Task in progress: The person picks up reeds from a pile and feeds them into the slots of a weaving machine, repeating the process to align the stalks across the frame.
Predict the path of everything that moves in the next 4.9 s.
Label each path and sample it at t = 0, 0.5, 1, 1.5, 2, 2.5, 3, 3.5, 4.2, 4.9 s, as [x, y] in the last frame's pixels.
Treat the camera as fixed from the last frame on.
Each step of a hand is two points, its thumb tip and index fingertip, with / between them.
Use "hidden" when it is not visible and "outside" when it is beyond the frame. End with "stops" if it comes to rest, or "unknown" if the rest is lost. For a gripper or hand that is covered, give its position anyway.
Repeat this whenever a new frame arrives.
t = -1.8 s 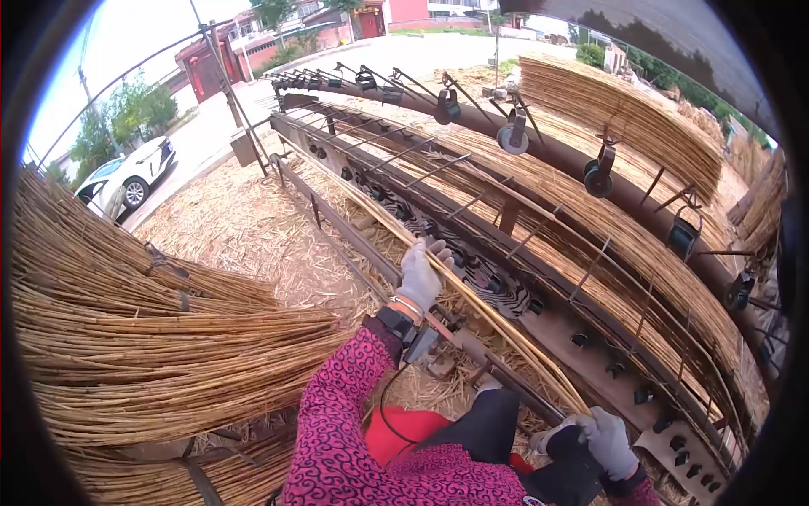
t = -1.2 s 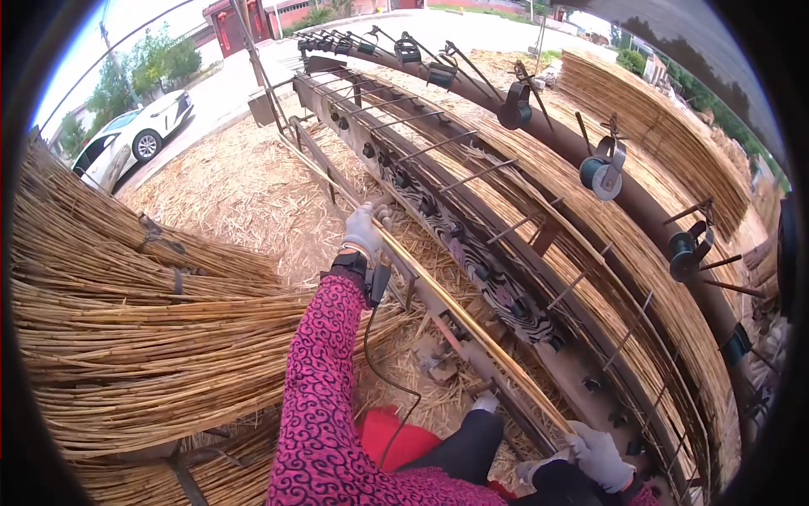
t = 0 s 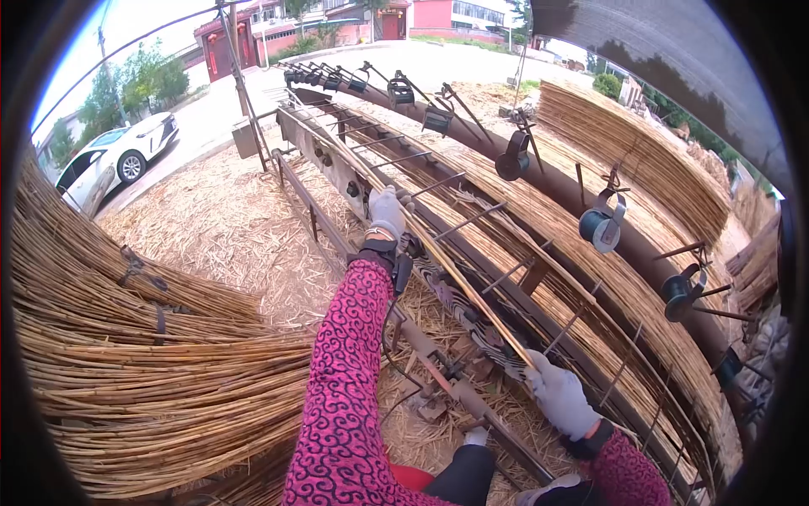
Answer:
thin bunch of long reeds: [436, 253] [444, 250] [515, 250] [515, 241] [521, 244] [592, 319] [619, 324] [595, 302] [614, 320] [697, 432]
single bent reed stalk: hidden hidden hidden hidden hidden [586, 328] [595, 372] [637, 413] [621, 395] hidden
left hand: [390, 188]/[391, 188] [406, 198]/[412, 198] [483, 237]/[490, 240] [486, 237]/[491, 238] [512, 244]/[506, 236] [574, 310]/[592, 298] [590, 319]/[601, 305] [588, 329]/[601, 301] [586, 326]/[605, 301] [572, 319]/[576, 301]
right hand: [531, 374]/[531, 355] [556, 394]/[548, 387] [581, 313]/[583, 316] [602, 297]/[601, 297] [602, 288]/[602, 293] [592, 346]/[596, 338] [592, 391]/[592, 377] [638, 439]/[646, 428] unknown

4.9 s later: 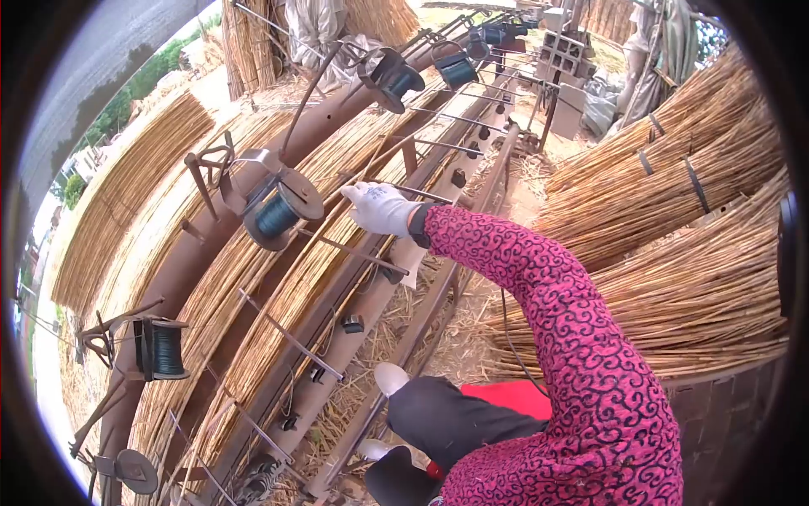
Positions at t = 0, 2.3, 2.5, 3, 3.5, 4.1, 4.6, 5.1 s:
thick handful of reeds: hidden hidden hidden hidden hidden [464, 232] [427, 433] [484, 483]

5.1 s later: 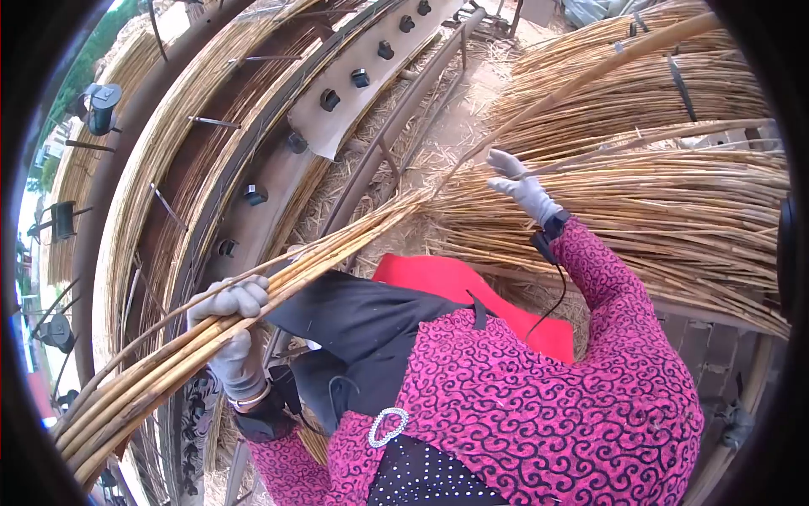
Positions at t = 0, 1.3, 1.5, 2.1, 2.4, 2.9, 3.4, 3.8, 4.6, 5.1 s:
thick handful of reeds: [215, 331] [340, 302] [340, 302] [340, 302] [340, 302] [340, 302] [340, 302] [340, 302] [284, 401] outside
thin bunch of long reeds: hidden [236, 300] [272, 310] [284, 190] [331, 152] [361, 85] [378, 24] [361, 20] hidden hidden
left hand: [245, 346]/[227, 298] [244, 365]/[216, 329] [261, 387]/[239, 362] [250, 324]/[248, 320] [268, 320]/[265, 301] [257, 284]/[256, 266] [307, 193]/[318, 193] [308, 120]/[322, 122] [287, 261]/[289, 246] [217, 285]/[193, 242]
right hand: [490, 184]/[495, 154] [287, 270]/[275, 258] [321, 220]/[313, 216] [281, 245]/[290, 248] [324, 137]/[313, 147] [364, 57]/[356, 67] outside/[375, 9] [356, 11]/[350, 23] [363, 252]/[329, 251] [288, 231]/[284, 227]

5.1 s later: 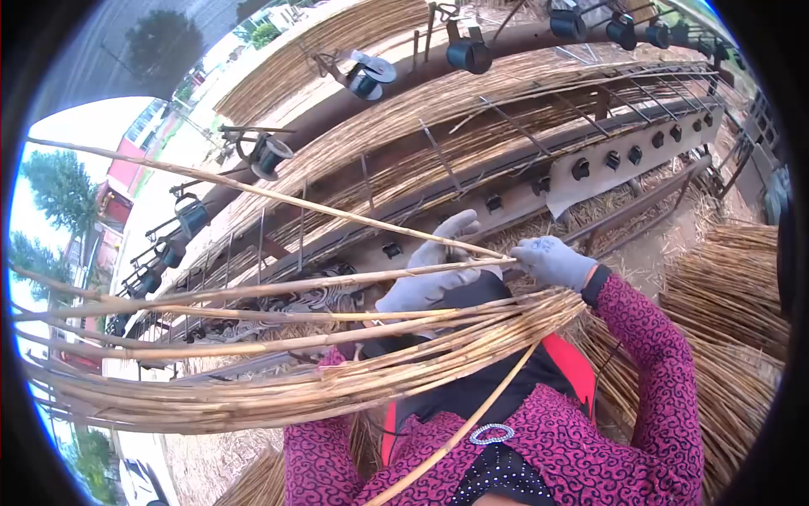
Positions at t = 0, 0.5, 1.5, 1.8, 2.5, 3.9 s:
small bunch of long reeds: [303, 281] [345, 265] [232, 239] [277, 221] [320, 129] [307, 75]
left hand: [471, 268]/[469, 219] [170, 296]/[187, 270] [186, 382]/[187, 355] [216, 311]/[244, 272] [308, 119]/[347, 93] [361, 112]/[368, 99]
right hand: [519, 263]/[517, 257] [524, 257]/[529, 247] [495, 226]/[501, 241] [537, 234]/[541, 248] [489, 198]/[486, 182] [468, 179]/[460, 159]

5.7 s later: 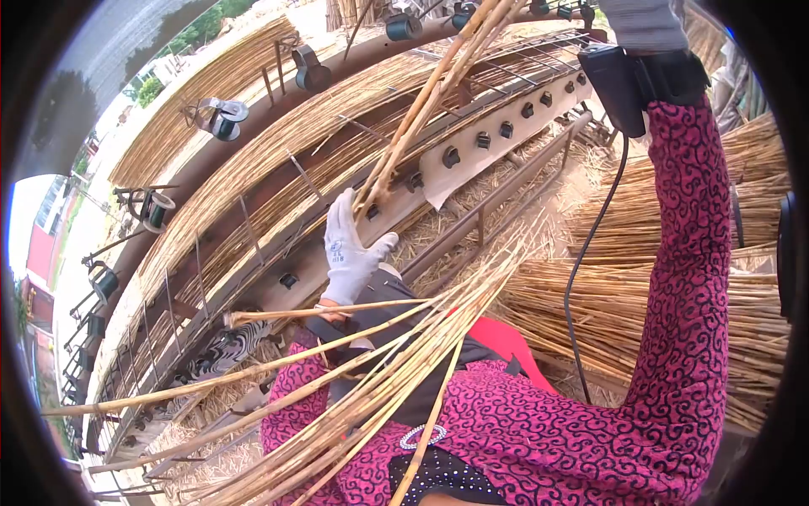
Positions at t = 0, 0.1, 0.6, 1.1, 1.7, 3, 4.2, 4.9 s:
small bunch of long reeds: [442, 76] [474, 67] [487, 97] [460, 153] [313, 248] [166, 358] [183, 383] [163, 381]
left hand: [392, 235]/[350, 190] [362, 236]/[334, 201] [355, 211]/[356, 188] [360, 262]/[358, 238] [273, 332]/[264, 316] [140, 395]/[137, 391] [179, 390]/[175, 387] [153, 391]/[152, 390]

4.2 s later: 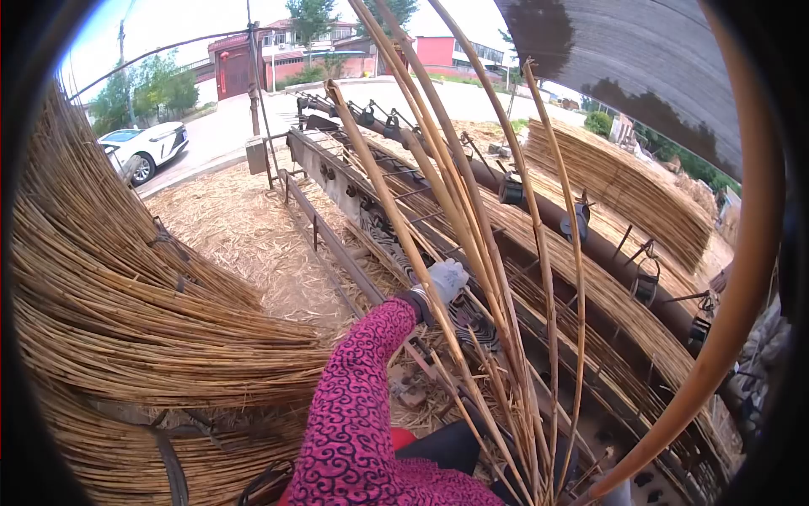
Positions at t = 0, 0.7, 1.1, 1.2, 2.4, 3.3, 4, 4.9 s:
thick handful of reeds: [499, 323] [499, 323] [499, 323] [499, 323] [499, 323] [499, 323] [499, 323] [540, 402]
small bunch of long reeds: [474, 301] [464, 271] hidden hidden [578, 299] [573, 296] hidden hidden
left hand: [457, 289]/[457, 283] [435, 245]/[434, 242] unknown

